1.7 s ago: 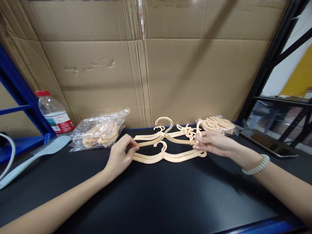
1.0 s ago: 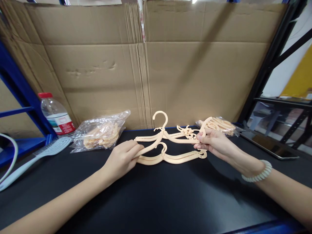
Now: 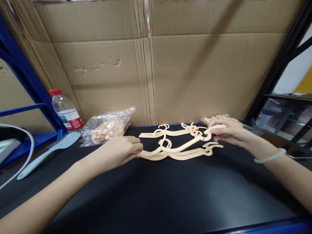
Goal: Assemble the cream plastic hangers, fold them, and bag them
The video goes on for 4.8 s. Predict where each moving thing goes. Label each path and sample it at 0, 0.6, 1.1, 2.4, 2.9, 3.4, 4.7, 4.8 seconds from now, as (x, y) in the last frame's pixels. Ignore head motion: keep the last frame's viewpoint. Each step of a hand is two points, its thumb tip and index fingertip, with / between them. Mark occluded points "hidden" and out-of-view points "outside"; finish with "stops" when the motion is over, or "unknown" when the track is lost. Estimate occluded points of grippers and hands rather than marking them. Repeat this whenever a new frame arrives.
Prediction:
cream plastic hanger: (162, 148) (168, 152) (169, 151) (169, 150) (169, 152) stops
left hand: (139, 151)/(136, 156) (146, 158)/(142, 165) (148, 158)/(150, 159) (150, 159)/(149, 160) (145, 156)/(148, 157) (139, 148)/(140, 156) (142, 138)/(145, 138) (143, 138)/(145, 138)
right hand: (209, 131)/(209, 132) (217, 151)/(218, 150) (216, 147)/(215, 146) (200, 154)/(197, 150) (198, 137)/(198, 138) (207, 129)/(205, 131) (198, 133)/(192, 135) (197, 134)/(192, 136)

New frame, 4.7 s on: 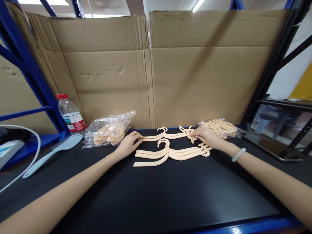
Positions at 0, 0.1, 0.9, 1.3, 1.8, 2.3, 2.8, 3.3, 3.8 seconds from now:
cream plastic hanger: (164, 135) (164, 135) (165, 131) (160, 124) (161, 126) (164, 130) (166, 134) (169, 130) (168, 133)
left hand: (142, 140)/(145, 140) (143, 140)/(145, 140) (142, 138)/(144, 139) (138, 137)/(139, 137) (140, 140)/(140, 142) (141, 141)/(140, 144) (141, 142)/(141, 145) (144, 143)/(146, 144) (145, 144)/(146, 146)
right hand: (195, 136)/(190, 138) (193, 137)/(189, 139) (198, 125)/(195, 128) (205, 121)/(202, 123) (196, 133)/(196, 128) (195, 133)/(198, 135) (193, 139)/(198, 140) (194, 136)/(200, 137) (200, 128)/(199, 125)

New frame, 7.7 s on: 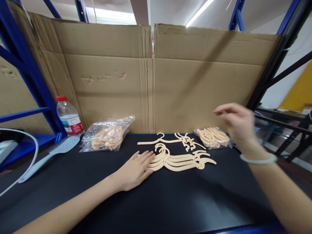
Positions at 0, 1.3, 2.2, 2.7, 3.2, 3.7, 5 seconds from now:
cream plastic hanger: (160, 140) (160, 132) (160, 141) (161, 146) (158, 149) (157, 149) (157, 143)
left hand: (153, 170)/(156, 156) (150, 137)/(150, 138) (150, 153)/(151, 149) (150, 157)/(150, 156) (148, 157)/(148, 157) stops
right hand: (209, 117)/(206, 116) (201, 136)/(201, 138) (202, 125)/(204, 130) (193, 140)/(193, 139) (188, 147)/(187, 146) (188, 148)/(187, 150) (190, 142)/(190, 140)

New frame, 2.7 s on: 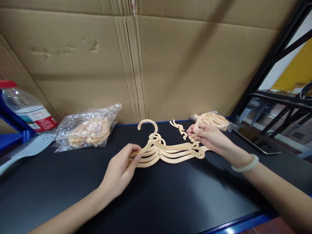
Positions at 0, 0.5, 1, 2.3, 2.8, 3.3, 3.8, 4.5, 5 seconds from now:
cream plastic hanger: (159, 154) (159, 154) (159, 154) (159, 154) (159, 154) (159, 154) (159, 154) (159, 153) (158, 143)
cream plastic hanger: (159, 157) (159, 157) (159, 157) (159, 157) (159, 157) (159, 157) (159, 157) (159, 157) (159, 146)
cream plastic hanger: (154, 140) (150, 144) (149, 144) (149, 137) (156, 146) (159, 161) (159, 162) (159, 162) (159, 150)
cream plastic hanger: (159, 151) (159, 151) (159, 151) (159, 151) (159, 151) (159, 151) (159, 151) (159, 149) (158, 140)
cream plastic hanger: (159, 148) (159, 148) (159, 148) (159, 148) (159, 148) (159, 148) (159, 148) (158, 145) (158, 137)
left hand: (140, 155)/(140, 153) (138, 154)/(138, 153) (138, 153)/(138, 153) (137, 154)/(139, 152) (134, 159)/(137, 162) (137, 173)/(141, 176) (152, 182)/(159, 166) (152, 183)/(153, 158) (154, 167)/(151, 148)
right hand: (192, 129)/(192, 128) (187, 139)/(185, 137) (187, 139)/(186, 142) (189, 133)/(189, 129) (204, 138)/(201, 138) (203, 154)/(204, 153) (199, 136)/(189, 138) (176, 170)/(173, 146) (173, 155)/(172, 137)

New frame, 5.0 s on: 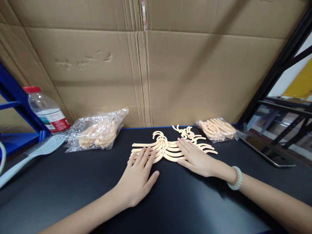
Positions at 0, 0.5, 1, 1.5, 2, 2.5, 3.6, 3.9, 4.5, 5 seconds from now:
small cream hanger extension piece: hidden hidden hidden hidden hidden (190, 134) (190, 134) (193, 133) (195, 129) (151, 167)
left hand: (158, 172)/(155, 153) (157, 168)/(156, 149) (148, 171)/(156, 166) (147, 171)/(155, 165) (145, 165)/(152, 156) (142, 159)/(144, 145) (150, 178)/(160, 177) (150, 180)/(159, 179) (153, 185)/(163, 183) (161, 175)/(162, 166)
right hand: (177, 161)/(176, 142) (177, 159)/(175, 141) (181, 157)/(174, 153) (181, 156)/(175, 156) (180, 157)/(175, 153) (180, 159)/(174, 147) (194, 135)/(191, 133) (191, 134)/(193, 135) (195, 128)/(195, 131) (166, 166)/(164, 168)

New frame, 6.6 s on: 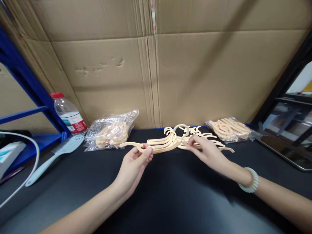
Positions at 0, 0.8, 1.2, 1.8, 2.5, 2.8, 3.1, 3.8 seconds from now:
cream plastic hanger: (183, 140) (199, 142) (200, 146) (196, 146) (195, 134) (184, 152) (182, 160) (182, 156)
small cream hanger extension piece: (136, 146) (145, 147) (147, 149) (141, 149) (147, 147) (141, 165) (137, 168) (137, 167)
left hand: (153, 149)/(150, 150) (155, 152)/(153, 155) (158, 156)/(153, 157) (158, 155)/(149, 157) (175, 187)/(178, 188) (173, 199)/(189, 181) (176, 202)/(186, 180) (176, 201)/(184, 178)
right hand: (188, 146)/(190, 148) (206, 145)/(203, 145) (205, 147)/(201, 149) (204, 152)/(200, 150) (203, 144)/(198, 140) (195, 160)/(190, 161) (196, 166)/(191, 167) (196, 161)/(194, 161)

